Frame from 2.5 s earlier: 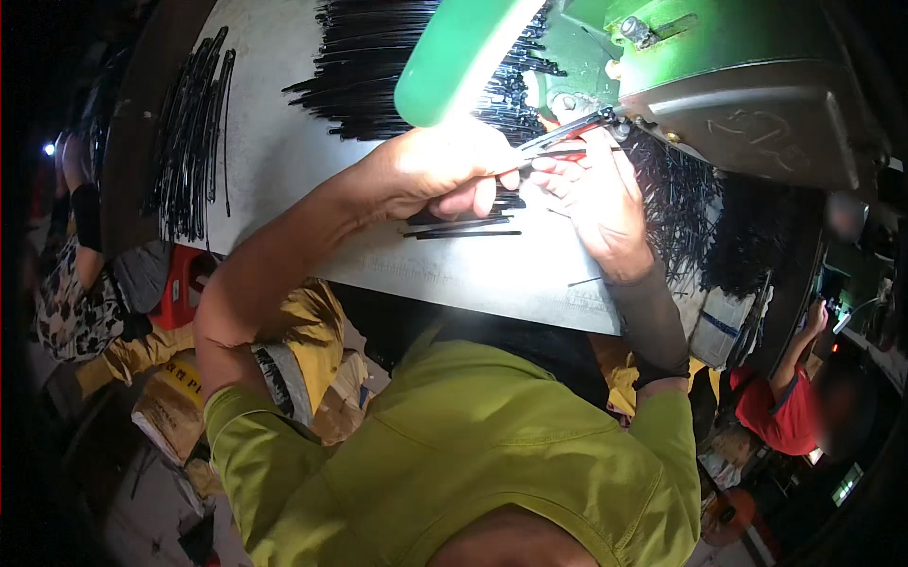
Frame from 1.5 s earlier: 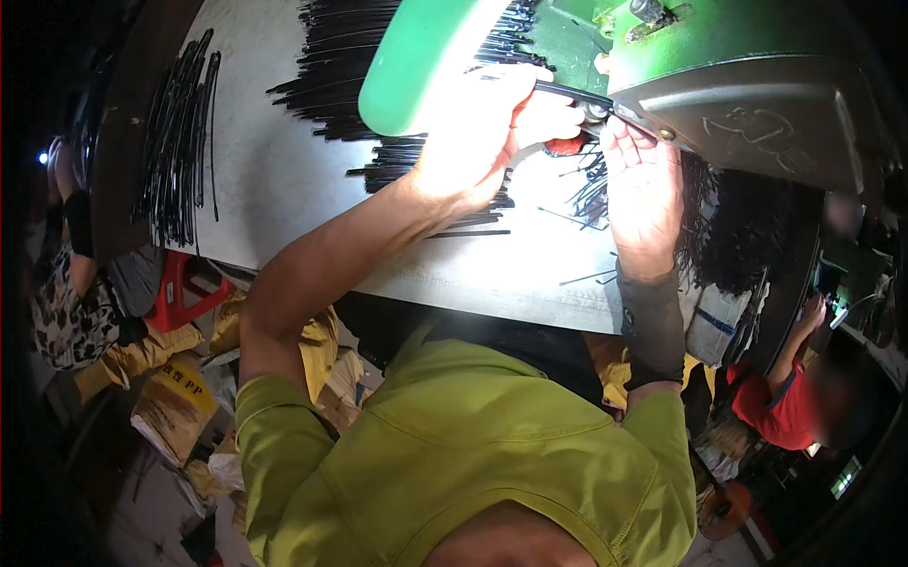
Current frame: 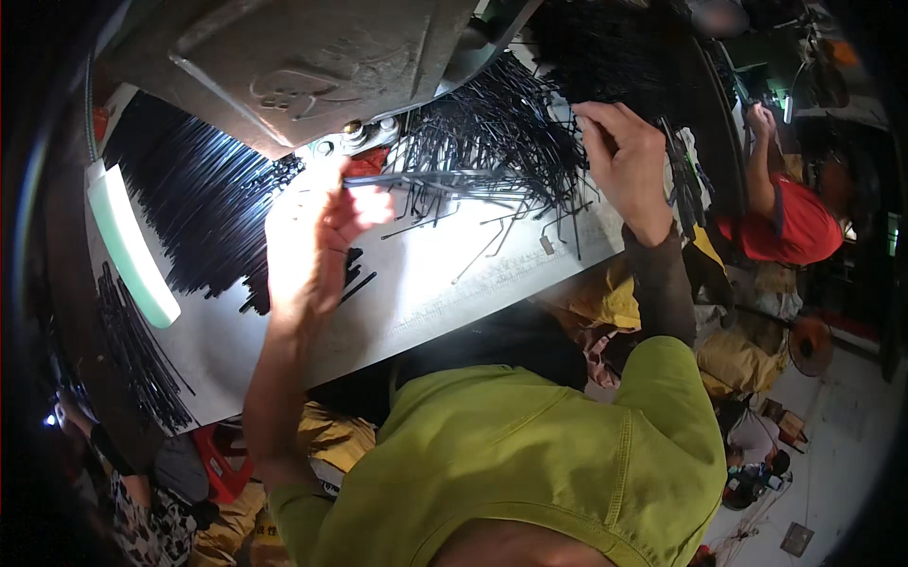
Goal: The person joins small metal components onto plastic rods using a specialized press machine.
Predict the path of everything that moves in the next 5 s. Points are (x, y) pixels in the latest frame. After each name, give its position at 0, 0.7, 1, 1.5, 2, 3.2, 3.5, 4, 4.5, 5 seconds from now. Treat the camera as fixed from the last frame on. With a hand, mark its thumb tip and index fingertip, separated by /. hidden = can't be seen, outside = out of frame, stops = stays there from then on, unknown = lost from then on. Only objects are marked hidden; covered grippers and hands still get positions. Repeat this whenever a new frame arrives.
bunch of black plastic rods: (426, 180) (396, 246) (356, 263) (347, 248) (353, 258) (351, 248) (366, 243) (366, 227) (364, 235) (336, 232)
thin black metal link: hidden hidden hidden (450, 217) (460, 223) (410, 273) (397, 286) (403, 282) (400, 290) (358, 281)
left hand: (324, 181)/(349, 165) (326, 217)/(341, 208) (313, 198)/(333, 190) (354, 174)/(364, 172) (356, 173)/(349, 143) (360, 158)/(353, 135) (367, 162)/(356, 140) (362, 141)/(351, 124) (356, 135)/(349, 132) (353, 140)/(359, 141)
right hand: (589, 121)/(581, 110) (605, 101)/(605, 87) (409, 171)/(388, 151) (388, 153)/(381, 155) (386, 148)/(380, 152) (396, 141)/(394, 167) (375, 226)/(380, 265) (378, 198)/(377, 240) (373, 192)/(372, 234) (480, 196)/(457, 173)

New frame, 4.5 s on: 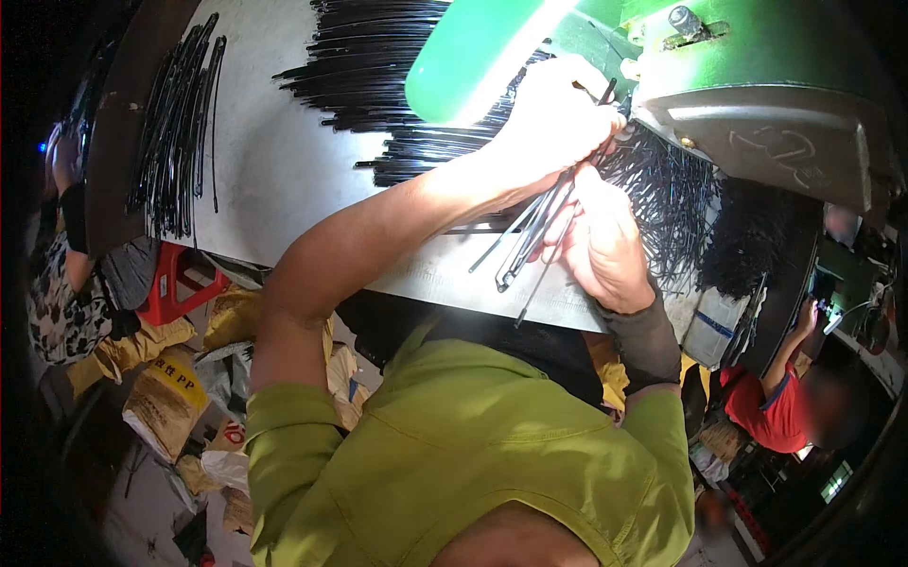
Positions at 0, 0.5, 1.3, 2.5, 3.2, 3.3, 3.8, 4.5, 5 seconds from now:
bunch of black plastic rods: (553, 196) (533, 173) hidden hidden hidden hidden hidden hidden hidden
thin black metal link: (548, 264) (517, 228) hidden hidden hidden hidden hidden hidden hidden
thin black metal link: hidden hidden (595, 200) (677, 208) (692, 212) (696, 216) (561, 182) (597, 139) (622, 125)
single black plastic rod: hidden hidden (458, 228) (464, 224) (448, 222) (449, 223) (496, 157) (558, 120) (570, 113)
left hand: (622, 121)/(615, 111) (615, 121)/(617, 125) (439, 231)/(433, 219) (455, 226)/(457, 221) (447, 233)/(460, 224) (448, 234)/(462, 223) (511, 166)/(525, 149) (562, 128)/(581, 109) (591, 140)/(605, 108)
right hand: (591, 171)/(559, 200) (645, 238)/(643, 208) (611, 212)/(614, 195) (668, 205)/(670, 209) (686, 213)/(689, 201) (689, 219)/(689, 206) (564, 209)/(553, 195) (593, 160)/(580, 146) (619, 146)/(604, 139)

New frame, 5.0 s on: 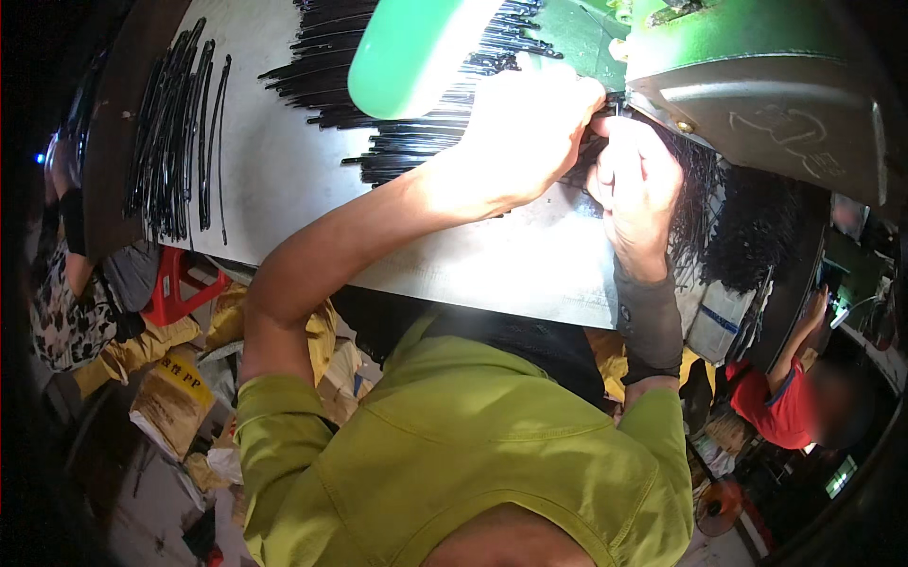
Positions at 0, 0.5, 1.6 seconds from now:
left hand: (584, 130)/(597, 96) (594, 145)/(600, 125) (426, 50)/(437, 42)
right hand: (615, 136)/(599, 129) (623, 133)/(600, 133) (572, 260)/(570, 249)

